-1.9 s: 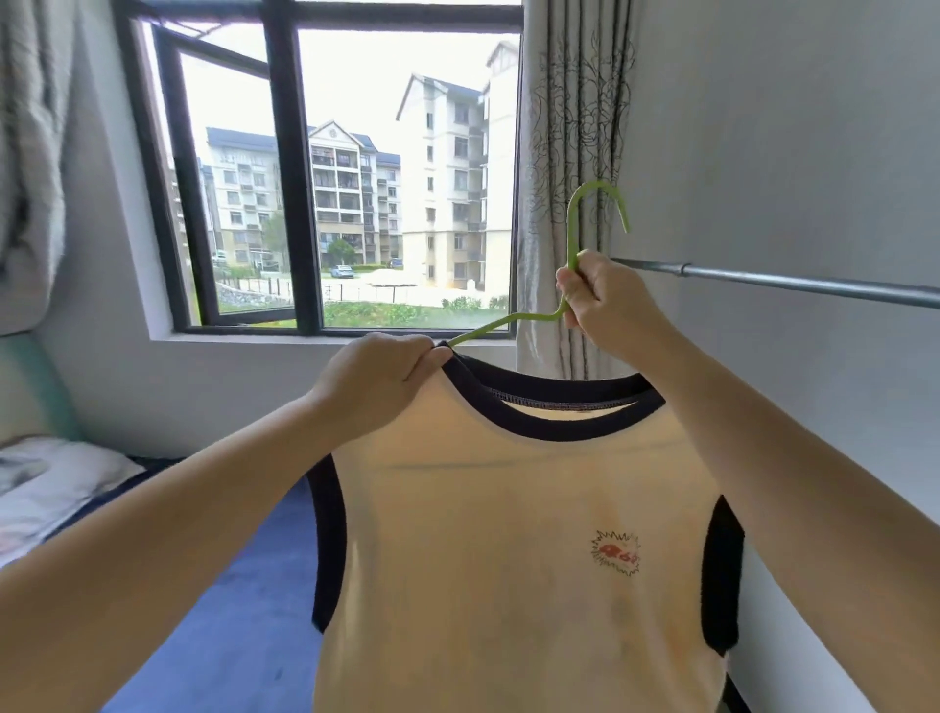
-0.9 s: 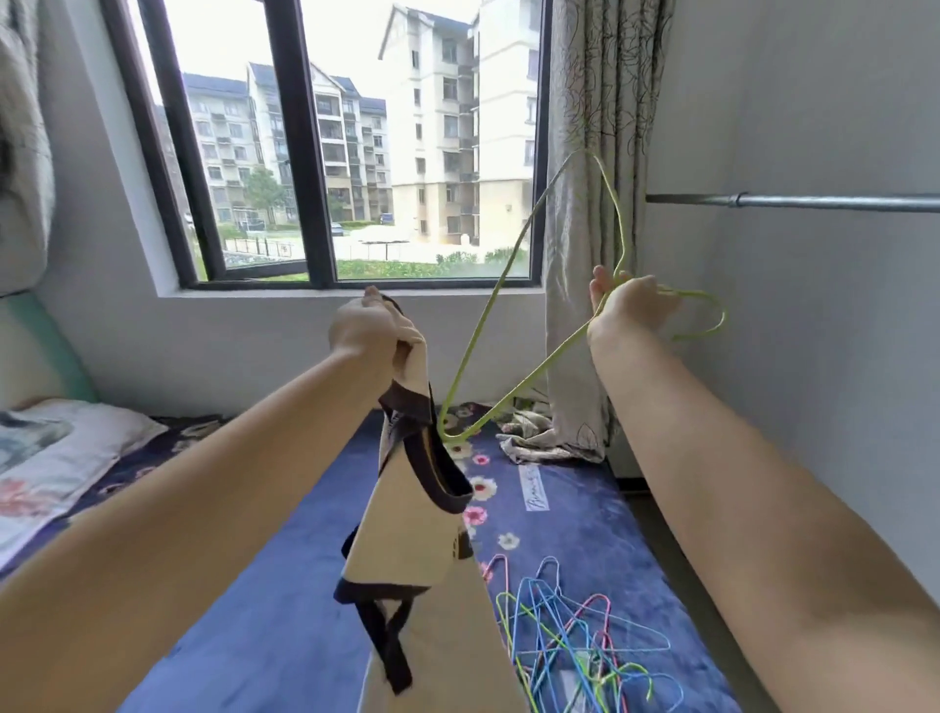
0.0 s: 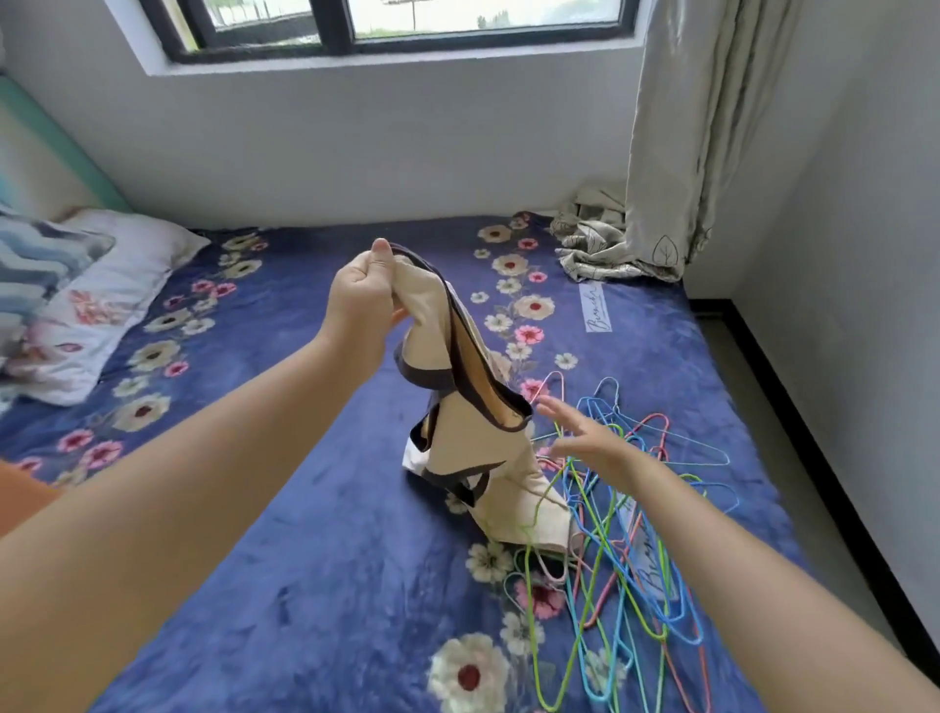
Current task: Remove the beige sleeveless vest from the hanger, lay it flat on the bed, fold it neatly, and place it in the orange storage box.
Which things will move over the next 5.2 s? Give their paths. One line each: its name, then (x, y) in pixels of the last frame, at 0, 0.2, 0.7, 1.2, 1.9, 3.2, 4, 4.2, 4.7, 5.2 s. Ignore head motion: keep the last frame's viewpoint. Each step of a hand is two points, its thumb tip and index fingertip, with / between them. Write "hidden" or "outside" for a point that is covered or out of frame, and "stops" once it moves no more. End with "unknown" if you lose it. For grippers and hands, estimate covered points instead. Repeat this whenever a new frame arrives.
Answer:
beige sleeveless vest with dark trim: (470, 419) (455, 407) (415, 423) (129, 525) outside (252, 450) (291, 485) (275, 485) (255, 501) (199, 620)
left hand: (380, 237)/(407, 266) (348, 216)/(379, 245) (189, 159)/(256, 179) outside unknown
right hand: (535, 453)/(536, 400) (479, 424)/(481, 396) (444, 411)/(439, 418) (311, 141)/(281, 186) outside (324, 361)/(330, 347) (391, 443)/(412, 439) (335, 510)/(358, 486) (326, 618)/(328, 593) outside

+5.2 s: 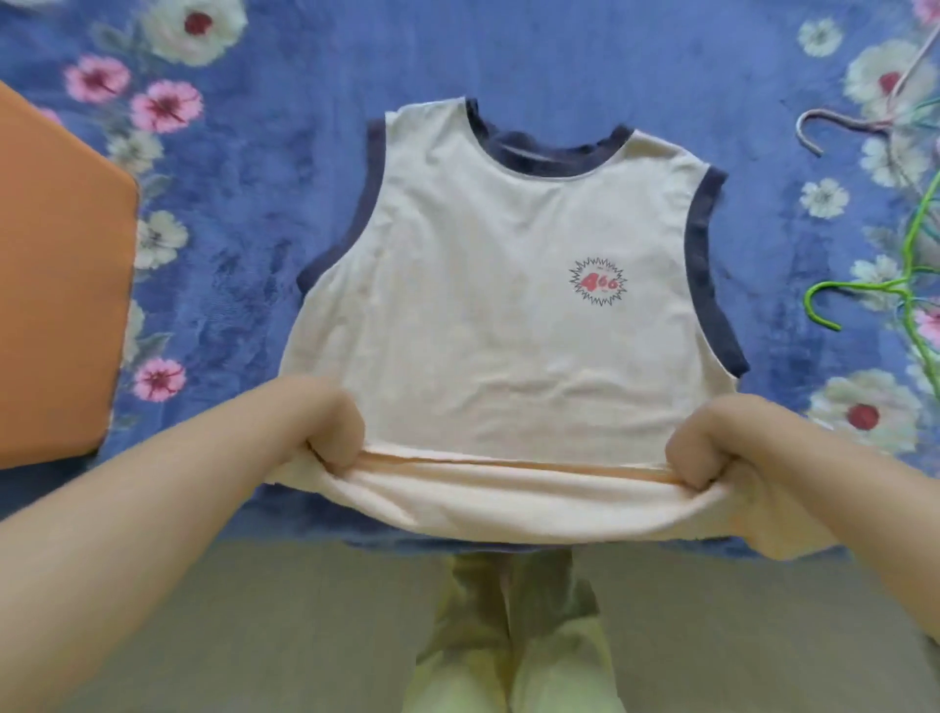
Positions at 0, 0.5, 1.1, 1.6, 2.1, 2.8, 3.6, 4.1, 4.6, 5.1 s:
beige sleeveless vest with dark trim: (514, 360) (534, 302) (538, 264) (538, 238) (531, 240) (458, 214) (395, 215) (396, 241) (411, 244) (407, 224)
left hand: (333, 452)/(324, 457) (330, 159)/(342, 165) (382, 120)/(368, 147) (398, 97)/(395, 59) (528, 304)/(503, 271) (317, 268)/(302, 266) (304, 267)/(302, 269) (314, 161)/(300, 155) (372, 136)/(347, 125) (379, 138)/(359, 103)
right hand: (694, 485)/(704, 490) (797, 191)/(775, 195) (721, 209)/(734, 204) (733, 146)/(754, 130) (694, 267)/(704, 293) (509, 156)/(504, 135) (447, 330)/(431, 315) (469, 241)/(465, 245) (451, 102)/(445, 102) (466, 98)/(473, 103)

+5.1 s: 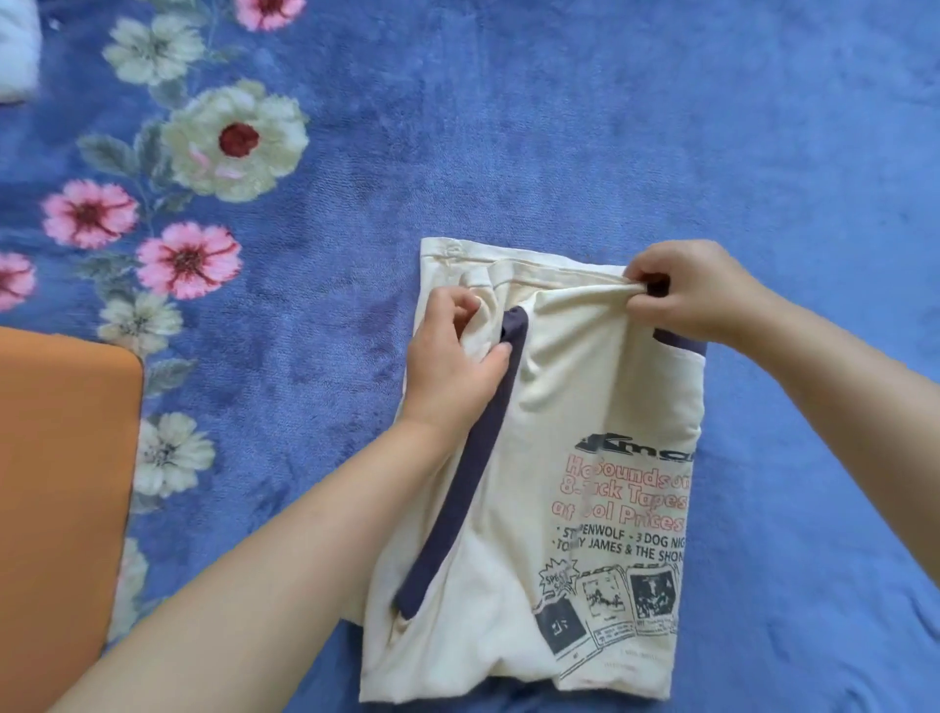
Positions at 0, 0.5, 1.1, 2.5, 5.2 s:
beige sleeveless vest with dark trim: (536, 470) (537, 452) (539, 441) (571, 526) outside
left hand: (500, 342)/(481, 304) (446, 299)/(396, 272) (425, 489)/(393, 455) (443, 589)/(442, 610) unknown
right hand: (622, 294)/(625, 293) (611, 255)/(629, 240) (639, 384)/(671, 338) (755, 646)/(764, 590) outside

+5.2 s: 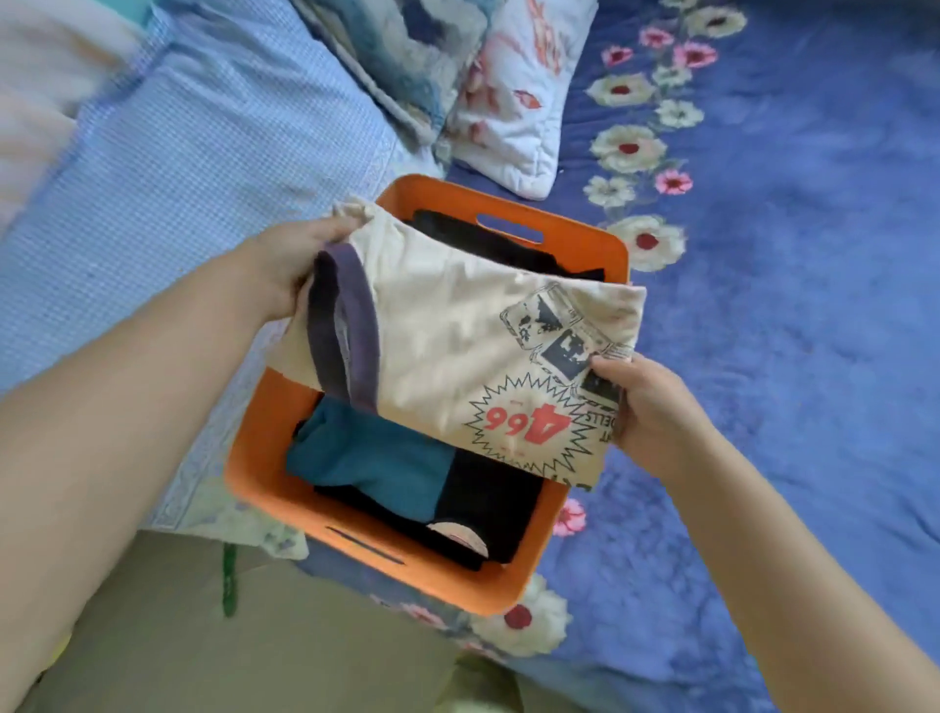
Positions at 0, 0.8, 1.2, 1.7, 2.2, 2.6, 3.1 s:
beige sleeveless vest with dark trim: (463, 350) (414, 426) (417, 433) (411, 426) (422, 439) (418, 451) (410, 448)
left hand: (372, 222)/(383, 243) (340, 315)/(326, 316) (332, 319)/(319, 331) (334, 335)/(334, 331) (413, 357)/(384, 338) (391, 373)/(370, 356) (418, 409)/(396, 350)
right hand: (588, 354)/(571, 338) (520, 462)/(543, 412) (451, 420)/(487, 372) (436, 421)/(488, 372) (463, 358)/(481, 358) (495, 421)/(489, 389) (420, 432)/(461, 379)

